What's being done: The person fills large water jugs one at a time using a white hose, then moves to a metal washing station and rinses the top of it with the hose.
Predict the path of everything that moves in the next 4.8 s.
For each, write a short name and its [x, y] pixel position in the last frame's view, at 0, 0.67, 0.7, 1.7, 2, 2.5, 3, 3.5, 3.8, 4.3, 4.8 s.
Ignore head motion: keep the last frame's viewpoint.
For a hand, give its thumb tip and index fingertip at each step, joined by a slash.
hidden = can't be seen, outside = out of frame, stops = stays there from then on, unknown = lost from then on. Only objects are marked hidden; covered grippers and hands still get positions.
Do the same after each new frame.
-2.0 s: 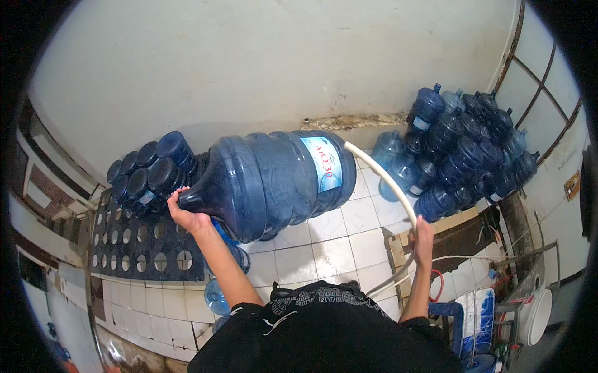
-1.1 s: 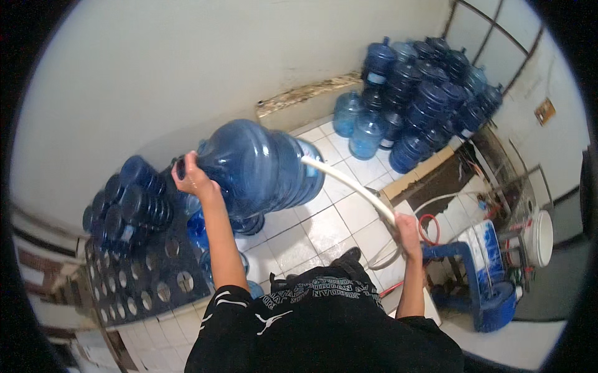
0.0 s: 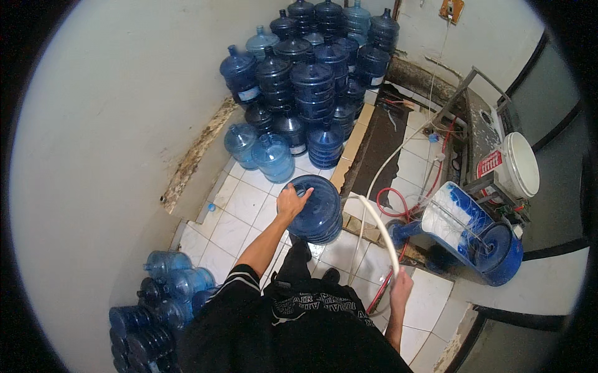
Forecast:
white hose: [385, 235] [411, 248] [411, 246] [395, 223] [382, 203] [321, 220] [268, 274] [219, 297] [219, 304] [231, 315] [225, 323]
dark blue water jug with white label: [313, 209] [308, 182] [308, 182] [309, 176] stops
dark blue water jug: [206, 302] [206, 302] [206, 302] [206, 302] [206, 302] [206, 302] [206, 302] [206, 302] [206, 302] [218, 306] [219, 312]
left hand: [313, 191]/[289, 188] [312, 168]/[300, 167] [311, 166]/[300, 165] [315, 169]/[302, 164] [326, 185]/[319, 187] [300, 214]/[307, 213] [227, 292]/[241, 277] [223, 323]/[230, 322] [215, 315]/[209, 321] [214, 307]/[208, 312] [203, 317]/[200, 323]
right hand: [403, 270]/[392, 274] [407, 282]/[397, 286] [407, 280]/[397, 285] [400, 249]/[391, 257] [401, 227]/[391, 238] [359, 229]/[359, 242] [315, 271]/[331, 278] [250, 297]/[272, 304] [238, 306]/[255, 313] [238, 318]/[258, 322] [243, 323]/[256, 323]

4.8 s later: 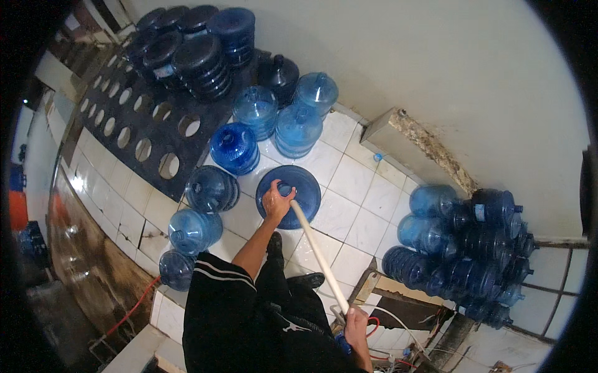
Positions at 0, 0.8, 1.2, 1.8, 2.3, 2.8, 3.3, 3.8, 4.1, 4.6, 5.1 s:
white hose: [321, 259] [413, 308] [420, 313] [472, 286] [465, 299] [451, 289] [427, 325] [435, 356] [407, 372] [405, 371] [413, 367]
dark blue water jug: [289, 197] [347, 211] [341, 210] [364, 181] [369, 160] [369, 181] [357, 203] [425, 238] [450, 248] [445, 255] [436, 254]
left hand: [294, 190]/[279, 182] [397, 238]/[389, 225] [374, 184]/[363, 179] [283, 163]/[288, 162] [278, 112]/[279, 112] [413, 157]/[412, 146] [431, 235]/[431, 220] [487, 266]/[484, 252] [503, 275]/[503, 262] [494, 277]/[496, 266] [485, 277]/[487, 267]
right hand: [351, 308]/[347, 316] [405, 356]/[401, 349] [408, 361]/[395, 361] [444, 340]/[428, 343] [438, 349]/[421, 350] [428, 342]/[410, 348] [401, 371]/outside outside outside outside/[379, 372] [397, 372]/[392, 367]

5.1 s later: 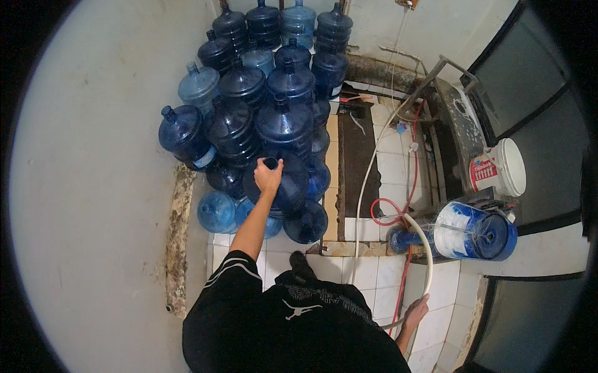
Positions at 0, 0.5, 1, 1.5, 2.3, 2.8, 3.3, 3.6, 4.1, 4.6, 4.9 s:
white hose: [429, 252] [415, 239] [366, 242] [320, 341] outside outside outside outside outside outside outside
left hand: [280, 162]/[265, 161] [278, 193]/[260, 184] [283, 323]/[279, 324] [357, 367]/[358, 365] outside outside outside outside outside outside outside
right hand: [428, 296]/[418, 308] [422, 280]/[413, 294] [405, 256]/[409, 269] [356, 318]/[371, 312] outside outside outside outside outside outside outside

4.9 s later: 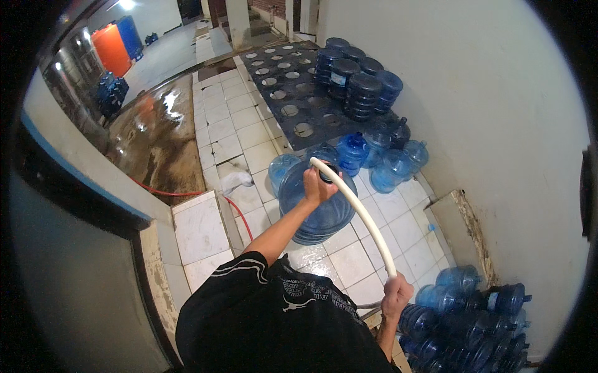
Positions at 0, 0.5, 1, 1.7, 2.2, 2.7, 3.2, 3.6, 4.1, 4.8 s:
white hose: [366, 216] [372, 222] [413, 225] [457, 225] [457, 238] [443, 243] [395, 245] [402, 247] [449, 266] [466, 234]
grey-blue ribbed water jug: [316, 200] [327, 203] [346, 188] [371, 164] [377, 158] [375, 156] [371, 172] [395, 191] [437, 190] [457, 185]
left hand: [342, 175]/[329, 167] [343, 158]/[335, 153] [309, 132]/[307, 129] [299, 102]/[302, 101] [302, 90]/[302, 89] [339, 86]/[331, 87] [395, 123]/[386, 116] [420, 140]/[408, 132] [454, 141]/[441, 134] [479, 161]/[475, 155]
right hand: [395, 277]/[388, 271] [394, 293]/[383, 289] [411, 292]/[394, 292] [445, 287]/[427, 285] [441, 298]/[422, 296] [428, 297]/[408, 296] [384, 319]/[362, 317] [393, 312]/[371, 311] [440, 318]/[420, 318] [461, 280]/[444, 279]

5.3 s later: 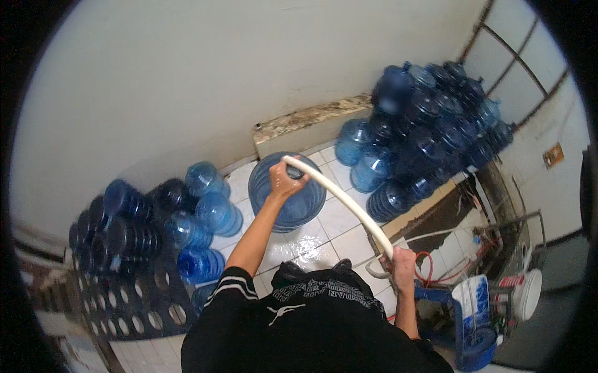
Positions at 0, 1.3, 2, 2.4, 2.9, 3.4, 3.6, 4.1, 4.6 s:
white hose: [347, 200] [463, 239] [478, 248] [476, 246] [475, 214] [423, 183] [397, 183] [309, 180] [264, 201]
grey-blue ribbed water jug: [287, 191] [392, 105] [396, 113] [398, 116] [393, 120] stops
left hand: [307, 175]/[299, 157] [406, 72]/[396, 69] [412, 97]/[405, 93] [415, 102]/[408, 96] [358, 139]/[353, 135] [299, 229]/[296, 236] [298, 271]/[298, 276] [273, 291]/[273, 294] [217, 218]/[203, 218]
right hand: [397, 247]/[385, 261] [453, 273]/[439, 271] [460, 267]/[444, 264] [456, 265]/[441, 261] [470, 239]/[457, 241] [450, 208]/[443, 220] [428, 197]/[426, 213] [348, 182]/[357, 198] [296, 204]/[305, 218]

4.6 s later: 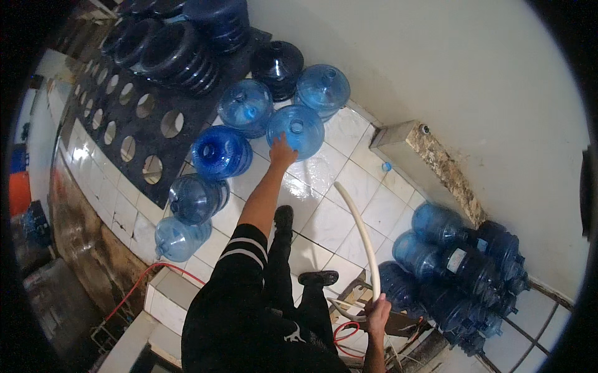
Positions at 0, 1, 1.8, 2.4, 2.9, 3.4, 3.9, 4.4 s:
white hose: [365, 238] [341, 278] [444, 341] [452, 335] [473, 337] [499, 319] [449, 346] [444, 344]
light blue water jug with blue label: [295, 132] [315, 189] [404, 248] [419, 231] [461, 228] [471, 247] [477, 223] [439, 238]
left hand: [295, 152]/[282, 134] [329, 185]/[313, 172] [464, 269]/[462, 261] [460, 201]/[454, 195] [499, 230]/[497, 227] [545, 243]/[539, 229] [552, 177]/[547, 168] [490, 258]/[491, 244]
right hand: [384, 295]/[373, 309] [368, 331]/[362, 340] outside/[421, 369] outside/[407, 371] outside/[420, 370] [463, 358]/[447, 358] outside outside

